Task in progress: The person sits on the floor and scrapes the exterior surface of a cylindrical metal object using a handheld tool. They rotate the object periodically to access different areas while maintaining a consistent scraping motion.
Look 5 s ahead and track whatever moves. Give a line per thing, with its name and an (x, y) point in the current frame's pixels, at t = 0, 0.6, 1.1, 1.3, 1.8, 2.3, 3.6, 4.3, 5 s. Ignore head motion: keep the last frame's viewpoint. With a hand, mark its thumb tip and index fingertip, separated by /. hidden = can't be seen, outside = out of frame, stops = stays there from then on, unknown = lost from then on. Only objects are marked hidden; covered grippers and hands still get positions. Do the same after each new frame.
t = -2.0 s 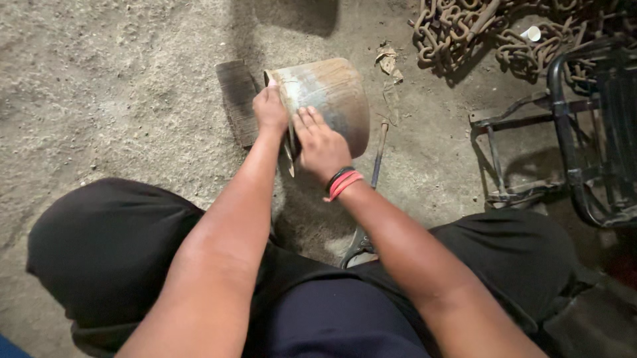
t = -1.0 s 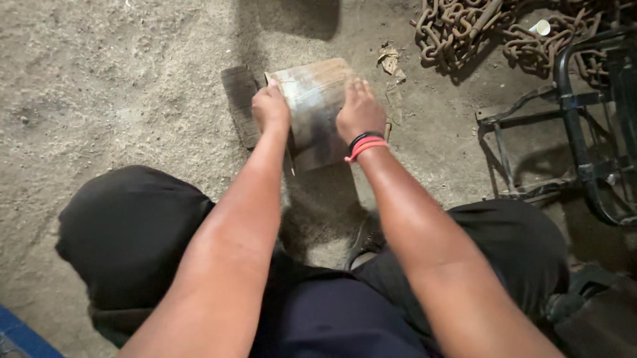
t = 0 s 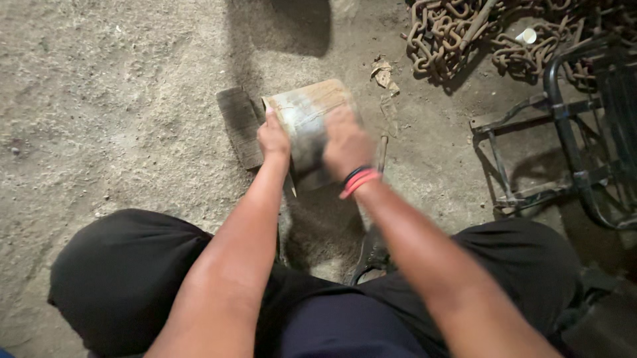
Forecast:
dark sandpaper piece: hidden hidden hidden hidden hidden hidden (355, 105) (352, 111) (332, 122)
right hand: (335, 136)/(330, 117) (299, 152)/(297, 137) (308, 150)/(301, 131) (347, 121)/(342, 102) (325, 128)/(323, 104) (323, 131)/(316, 108) (382, 88)/(368, 85) (372, 94)/(362, 98) (334, 127)/(329, 106)

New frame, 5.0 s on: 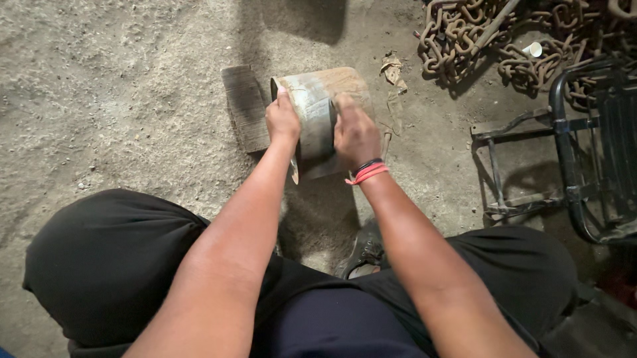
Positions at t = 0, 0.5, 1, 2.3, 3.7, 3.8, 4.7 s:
dark sandpaper piece: (340, 112) (343, 111) (346, 105) (313, 132) (326, 130) (359, 114) (363, 113)
right hand: (342, 118)/(339, 95) (329, 123)/(333, 104) (340, 119)/(337, 107) (315, 135)/(308, 121) (324, 130)/(323, 115) (354, 113)/(352, 99) (360, 111)/(360, 96)

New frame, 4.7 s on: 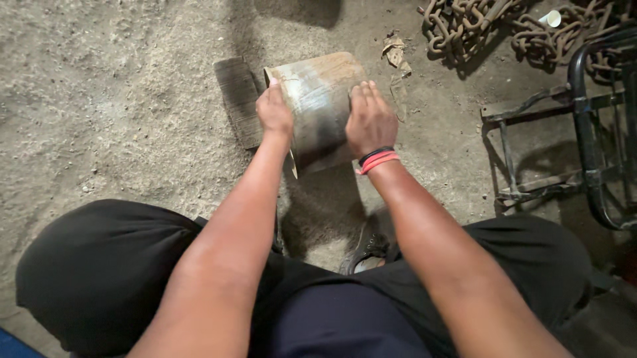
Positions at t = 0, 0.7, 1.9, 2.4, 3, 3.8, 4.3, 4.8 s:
dark sandpaper piece: (360, 102) (313, 121) (315, 119) (308, 128) (347, 104) (307, 128) (326, 114) (341, 109)
right hand: (356, 101)/(356, 85) (316, 121)/(314, 105) (312, 126)/(309, 109) (305, 133)/(302, 114) (345, 105)/(343, 85) (307, 134)/(301, 115) (326, 119)/(320, 106) (341, 111)/(337, 92)

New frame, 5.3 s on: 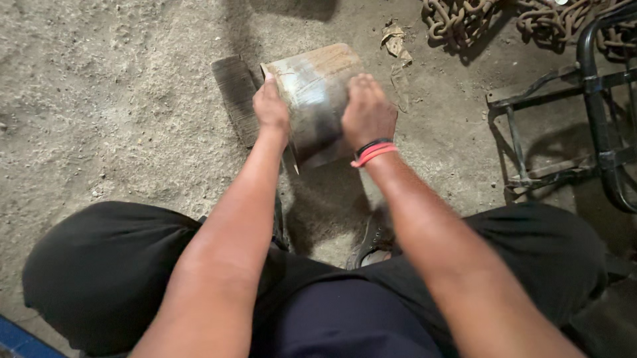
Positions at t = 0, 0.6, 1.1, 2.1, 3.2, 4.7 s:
dark sandpaper piece: (358, 95) (345, 99) (336, 110) (318, 118) (317, 121) (334, 104)
left hand: (268, 78)/(283, 82) (268, 77)/(283, 86) (272, 78)/(285, 90) (271, 79)/(280, 98) stops
right hand: (351, 95)/(348, 79) (341, 101)/(342, 81) (334, 113)/(331, 97) (314, 126)/(311, 106) (317, 127)/(312, 109) (332, 111)/(330, 92)

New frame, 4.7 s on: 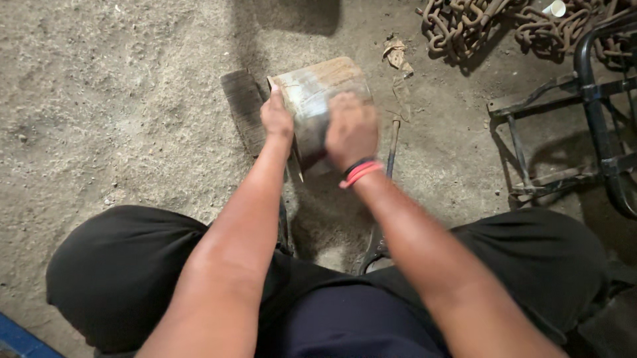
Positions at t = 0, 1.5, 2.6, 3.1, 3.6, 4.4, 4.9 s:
rusty metal cylinder: (324, 114) (325, 119) (337, 105) (339, 115) (338, 119) (335, 117) (327, 121)
dark sandpaper piece: (339, 111) (359, 109) (347, 117) (324, 132) (321, 138) (331, 131) (308, 140)
left hand: (275, 89)/(287, 105) (280, 90)/(289, 105) (291, 79)/(306, 95) (292, 85)/(302, 95) (290, 84)/(300, 98) (290, 88)/(297, 97) (280, 89)/(287, 102)
right hand: (337, 118)/(336, 100) (348, 111)/(350, 94) (336, 125)/(335, 101) (324, 139)/(317, 123) (318, 148)/(315, 125) (331, 142)/(325, 123) (314, 145)/(310, 128)

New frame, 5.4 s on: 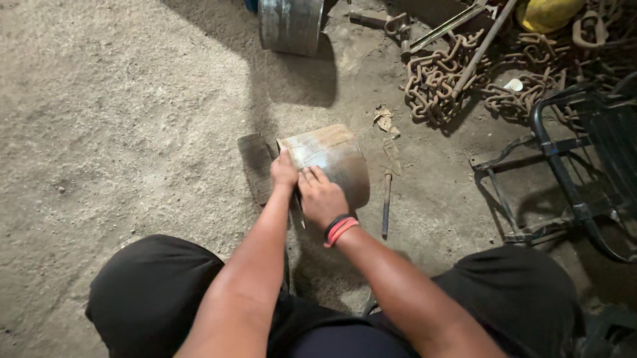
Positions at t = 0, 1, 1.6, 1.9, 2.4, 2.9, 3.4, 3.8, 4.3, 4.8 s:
dark sandpaper piece: (308, 184) (328, 170) (348, 157) (309, 178) (310, 177) (326, 167) (329, 165) (304, 178) (304, 179) (311, 175)
right hand: (304, 188)/(303, 174) (325, 174)/(319, 167) (341, 161)/(342, 144) (311, 184)/(309, 172) (311, 180)/(306, 169) (325, 167)/(319, 158) (328, 169)/(322, 159) (305, 185)/(300, 171) (305, 185)/(300, 170) (312, 178)/(310, 164)

